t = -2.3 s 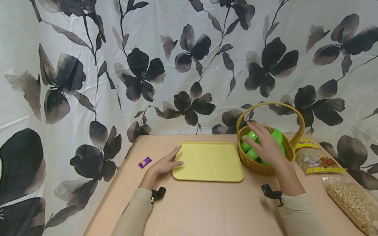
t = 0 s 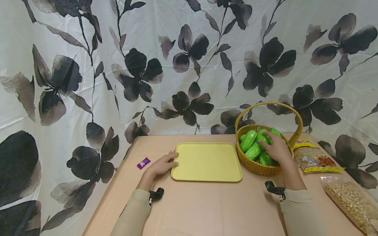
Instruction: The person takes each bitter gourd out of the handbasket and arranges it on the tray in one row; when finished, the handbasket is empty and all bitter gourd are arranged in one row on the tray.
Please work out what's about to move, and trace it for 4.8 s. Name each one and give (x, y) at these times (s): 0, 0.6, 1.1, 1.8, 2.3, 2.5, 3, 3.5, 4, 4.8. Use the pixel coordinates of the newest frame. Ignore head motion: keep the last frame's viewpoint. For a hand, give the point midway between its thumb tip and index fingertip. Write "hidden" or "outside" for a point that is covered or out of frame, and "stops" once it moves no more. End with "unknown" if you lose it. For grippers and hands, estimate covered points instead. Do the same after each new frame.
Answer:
green bitter gourd: (263, 138) (263, 136) (266, 132) (263, 130) (245, 128) (232, 132) (212, 143) (202, 149) (196, 152) (190, 157)
right hand: (261, 137) (261, 136) (265, 131) (263, 130) (247, 131) (233, 133) (212, 143) (202, 149) (193, 152) (186, 157)

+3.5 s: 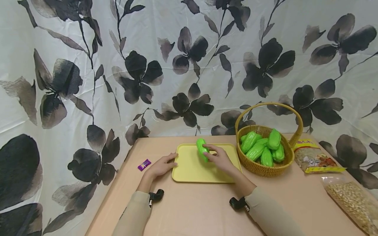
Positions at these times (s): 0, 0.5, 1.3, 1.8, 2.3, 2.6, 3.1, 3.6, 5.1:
green bitter gourd: (203, 150) (196, 153) (190, 158) (189, 159) (187, 159) stops
right hand: (202, 150) (193, 153) (186, 158) (186, 159) (184, 160) (184, 160) (184, 160) (189, 151) (240, 129)

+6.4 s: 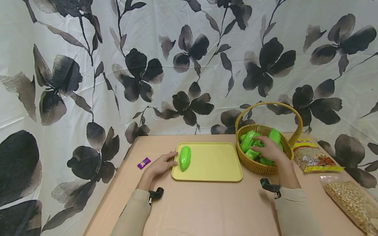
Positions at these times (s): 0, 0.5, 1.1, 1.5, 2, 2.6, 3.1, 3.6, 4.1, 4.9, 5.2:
green bitter gourd: (254, 151) (253, 151) (253, 151) (253, 151) (252, 149) (252, 147) (257, 141) (258, 131) (246, 129) (222, 137) (215, 140)
right hand: (251, 143) (252, 146) (254, 146) (253, 145) (251, 144) (248, 143) (257, 131) (260, 121) (249, 119) (221, 131) (214, 135)

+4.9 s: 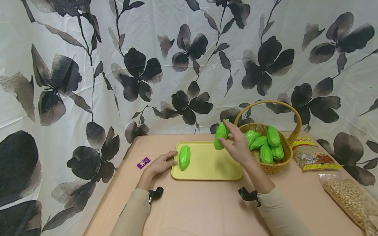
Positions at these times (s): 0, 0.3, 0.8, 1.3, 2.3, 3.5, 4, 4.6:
green bitter gourd: (221, 136) (214, 139) (203, 152) (196, 158) stops
right hand: (220, 130) (213, 134) (202, 145) (194, 151) (190, 151) (190, 152) (190, 152) (195, 146)

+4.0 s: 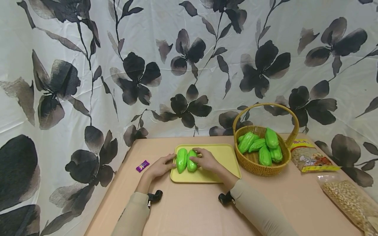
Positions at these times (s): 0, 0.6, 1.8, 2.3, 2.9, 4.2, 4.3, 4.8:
right hand: (189, 154) (194, 149) (235, 127) (242, 128) (247, 133) (245, 137) stops

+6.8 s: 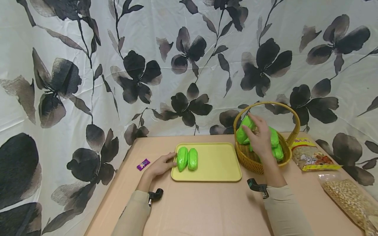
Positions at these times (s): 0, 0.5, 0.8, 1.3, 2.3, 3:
green bitter gourd: (244, 130) (230, 133) (225, 137) (218, 142) (209, 153) (206, 158)
right hand: (246, 120) (230, 124) (224, 128) (216, 135) (206, 147) (203, 150)

